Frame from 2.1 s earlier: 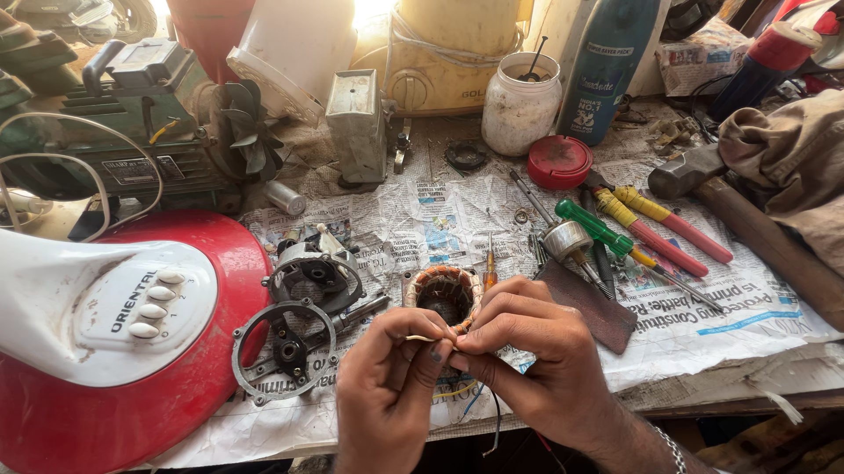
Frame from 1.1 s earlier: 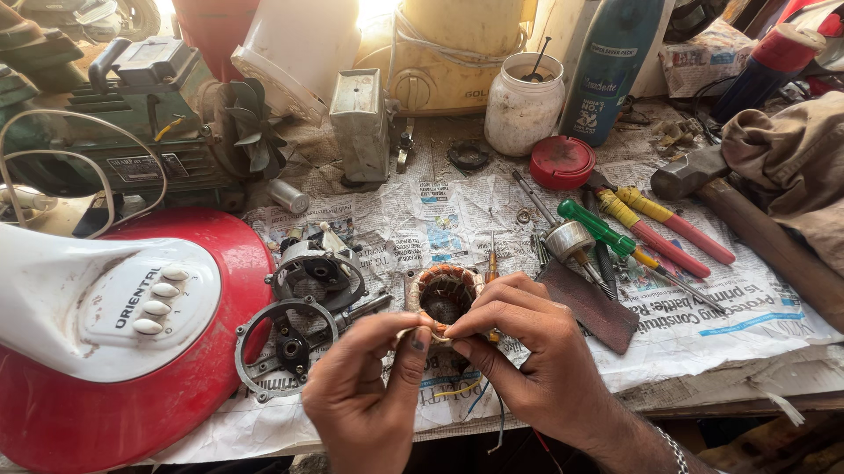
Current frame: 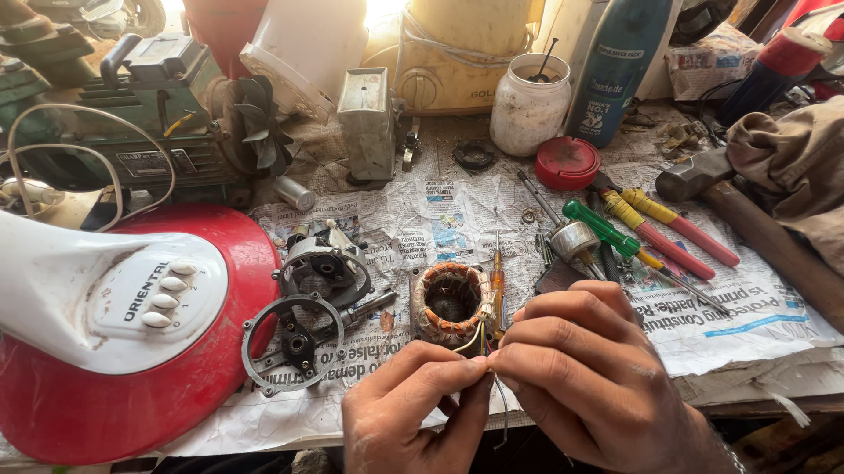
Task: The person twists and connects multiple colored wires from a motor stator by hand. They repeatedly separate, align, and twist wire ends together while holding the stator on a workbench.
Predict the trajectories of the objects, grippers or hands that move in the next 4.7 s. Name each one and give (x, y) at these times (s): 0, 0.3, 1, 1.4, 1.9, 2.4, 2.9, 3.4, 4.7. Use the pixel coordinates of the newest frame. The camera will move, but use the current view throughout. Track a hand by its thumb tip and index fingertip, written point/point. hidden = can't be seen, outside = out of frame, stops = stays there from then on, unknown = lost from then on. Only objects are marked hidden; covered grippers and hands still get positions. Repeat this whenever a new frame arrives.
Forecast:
black lead wire: (504, 406) (507, 410) (503, 403) (504, 402) (506, 407) (505, 404) (504, 403) (505, 404) (497, 367)
left hand: (494, 378)/(489, 363) (493, 378)/(493, 361) (482, 360)/(480, 349) (487, 368)/(481, 358) (492, 366)/(486, 360) (485, 367)/(477, 357) (484, 362)/(476, 355) (459, 352)/(451, 340) (494, 383)/(486, 365)
right hand: (498, 379)/(496, 354) (503, 363)/(519, 356) (513, 374)/(494, 346) (497, 359)/(501, 344) (498, 355)/(511, 352) (502, 360)/(499, 339) (488, 345)/(497, 332) (529, 343)/(511, 332) (523, 338)/(531, 352)

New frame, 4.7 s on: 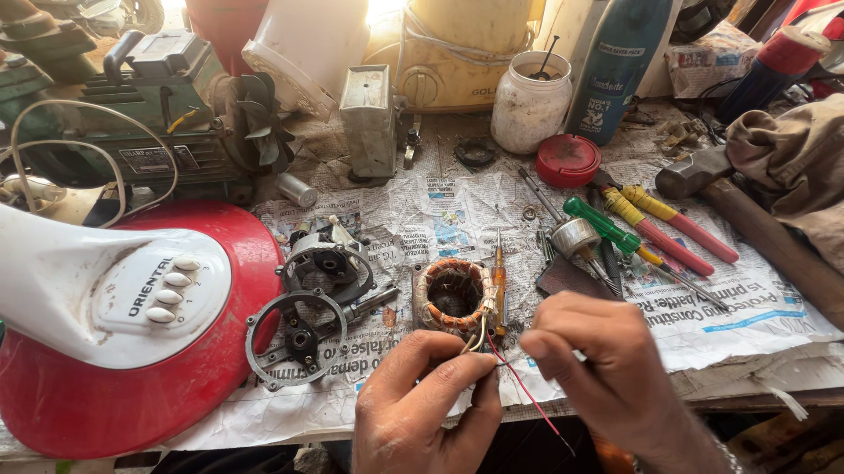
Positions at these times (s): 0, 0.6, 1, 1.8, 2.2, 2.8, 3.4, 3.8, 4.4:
left hand: (496, 378)/(488, 360) (488, 370)/(481, 351) (479, 367)/(474, 347) (479, 366)/(471, 345) (482, 367)/(476, 346) (479, 367)/(473, 345) (457, 352)/(450, 335) (449, 360)/(450, 337) (461, 349)/(449, 324)
right hand: (524, 333)/(532, 348) (513, 357)/(518, 341) (513, 326)/(518, 311) (498, 328)/(504, 316) (502, 354)/(512, 345) (505, 357)/(500, 340) (518, 323)/(517, 314) (472, 384)/(476, 345) (501, 338)/(501, 322)

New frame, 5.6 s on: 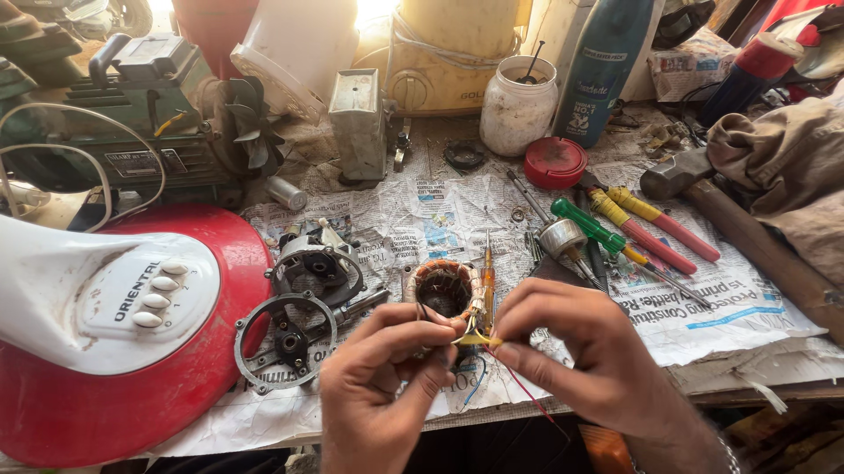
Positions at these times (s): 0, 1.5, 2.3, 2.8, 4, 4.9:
yellow lead wire: (477, 341) (494, 367) (490, 323) (506, 329) (505, 319) (499, 325)
left hand: (449, 353)/(453, 330) (483, 370)/(486, 349) (480, 368)/(439, 275) (482, 345)/(483, 325) (473, 340)/(476, 330) (465, 339)/(471, 321)
right hand: (502, 360)/(500, 348) (484, 361)/(470, 344) (487, 351)/(481, 334) (497, 351)/(493, 330) (498, 348)/(488, 321) (497, 347)/(487, 320)

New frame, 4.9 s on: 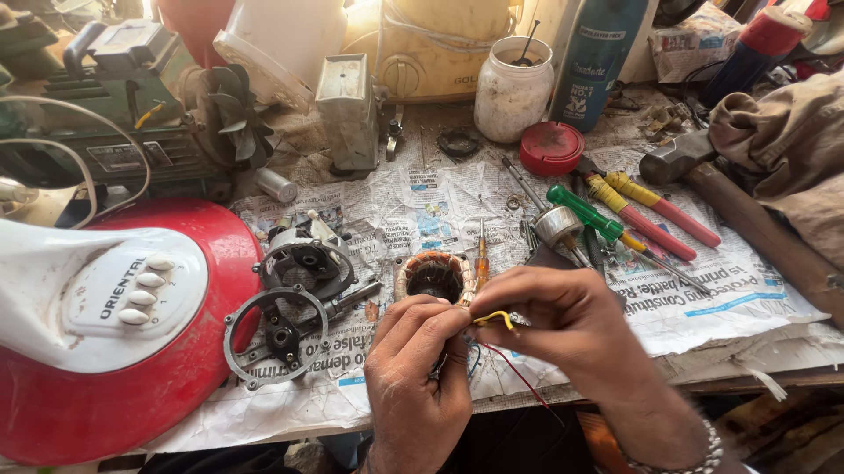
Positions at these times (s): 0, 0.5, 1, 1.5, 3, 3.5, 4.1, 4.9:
yellow lead wire: (494, 316) (495, 315) (499, 328) (502, 317) (522, 364) (523, 368) (521, 369) (506, 363)
left hand: (461, 330)/(466, 312) (461, 338)/(469, 314) (459, 337)/(466, 305) (458, 338)/(471, 311) (517, 372)/(510, 356) (515, 376)/(513, 357) (520, 377)/(513, 366) (507, 374)/(495, 359)
right hand: (493, 337)/(483, 311) (519, 331)/(524, 312) (484, 338)/(469, 316) (511, 329)/(514, 313) (533, 363)/(542, 342) (527, 399)/(553, 361) (526, 366)/(564, 356) (517, 372)/(516, 344)

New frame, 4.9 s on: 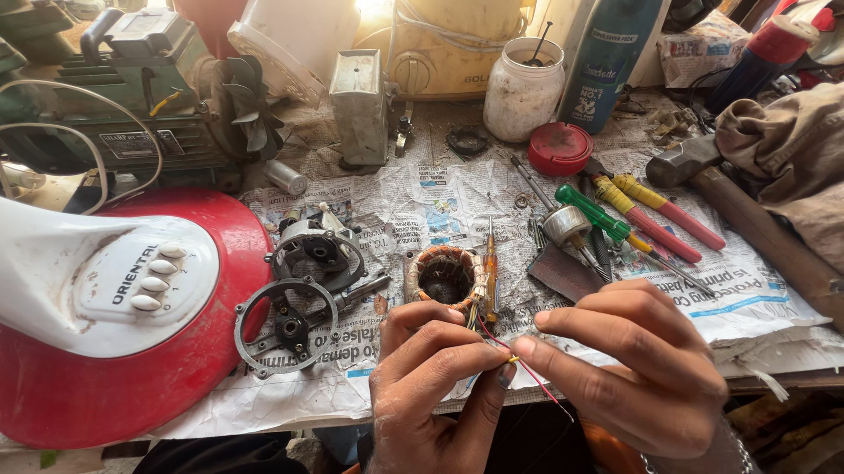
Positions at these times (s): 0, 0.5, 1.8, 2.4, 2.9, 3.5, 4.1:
yellow lead wire: (514, 358) (509, 352) (511, 345) (463, 332) (525, 316) (422, 278) (422, 278)
blue lead wire: hidden hidden hidden hidden (489, 322) (537, 304) hidden
left hand: (513, 370)/(502, 355) (506, 357)/(500, 347) (500, 354)/(496, 344) (444, 329)/(430, 317) outside/(459, 410) (509, 348)/(488, 305) (478, 327)/(475, 315)
right hand: (525, 367)/(525, 339) (563, 328)/(543, 314) (522, 332)/(531, 331) (483, 393)/(471, 377) (534, 312)/(527, 304) (525, 327)/(528, 306) (512, 352)/(500, 346)

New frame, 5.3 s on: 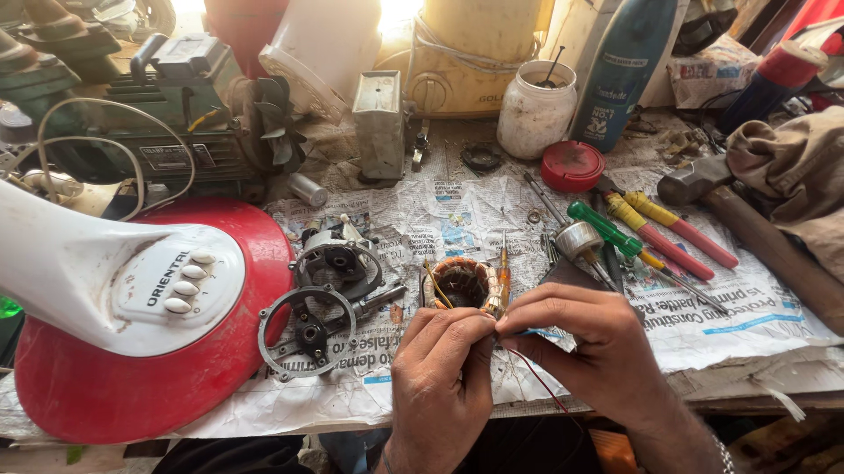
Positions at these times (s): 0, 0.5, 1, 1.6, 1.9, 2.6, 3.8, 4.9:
blue lead wire: (525, 334) (533, 343) (536, 348) (546, 339) (512, 327) (538, 326) (535, 326) (533, 308)
right hand: (511, 345)/(505, 326) (509, 348)/(502, 330) (505, 349)/(500, 333) (514, 335)/(519, 320) (533, 343)/(543, 327) (499, 342)/(498, 327) (629, 327)/(636, 306) (516, 331)/(512, 316)

